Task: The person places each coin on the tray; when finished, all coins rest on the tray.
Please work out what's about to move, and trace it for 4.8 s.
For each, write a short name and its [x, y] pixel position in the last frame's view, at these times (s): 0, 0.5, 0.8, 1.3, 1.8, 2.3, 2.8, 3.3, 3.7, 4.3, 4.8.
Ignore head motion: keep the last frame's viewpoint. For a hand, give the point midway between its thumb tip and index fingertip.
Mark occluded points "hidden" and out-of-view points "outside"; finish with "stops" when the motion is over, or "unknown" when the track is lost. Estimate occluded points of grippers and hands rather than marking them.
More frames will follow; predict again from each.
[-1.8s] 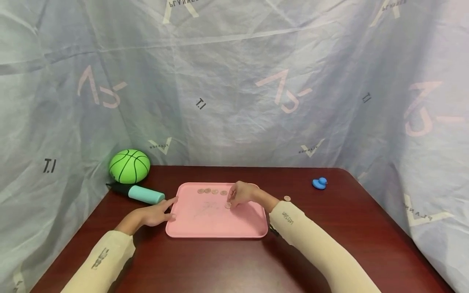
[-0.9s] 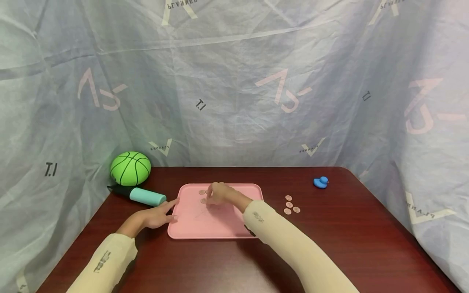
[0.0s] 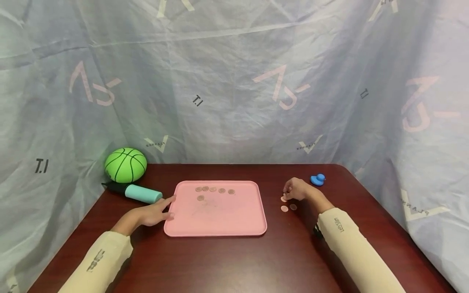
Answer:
small round coin: [286, 195] [291, 199] [292, 198] [292, 199] [287, 198] [247, 198] [207, 198] stops
right hand: [286, 197] [294, 199] [294, 199] [295, 202] [287, 199] [240, 204] [212, 202] [224, 194] [210, 200] [211, 200] [235, 190]

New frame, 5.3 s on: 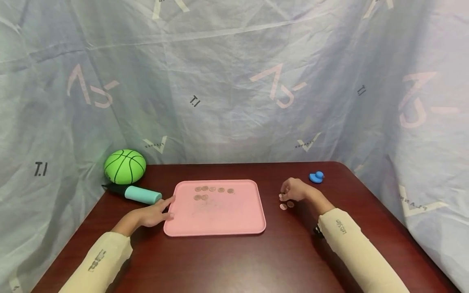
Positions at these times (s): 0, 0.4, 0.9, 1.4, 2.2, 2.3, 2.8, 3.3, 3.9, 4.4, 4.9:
small round coin: [281, 196] [281, 195] [281, 198] [280, 200] [236, 196] [228, 194] [214, 197] stops
right hand: [284, 196] [285, 197] [283, 199] [283, 202] [240, 201] [230, 201] [223, 196] unknown

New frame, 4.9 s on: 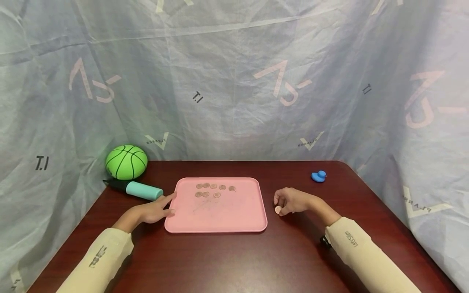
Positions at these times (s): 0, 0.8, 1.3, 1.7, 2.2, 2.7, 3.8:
small round coin: [278, 209] [241, 198] [222, 196] stops
small round coin: [291, 205] [291, 205] [291, 205] [291, 205] [288, 206] [288, 206] [266, 196]
right hand: [281, 211] [245, 200] [225, 196] [252, 195] [290, 204] [291, 207] [271, 199]

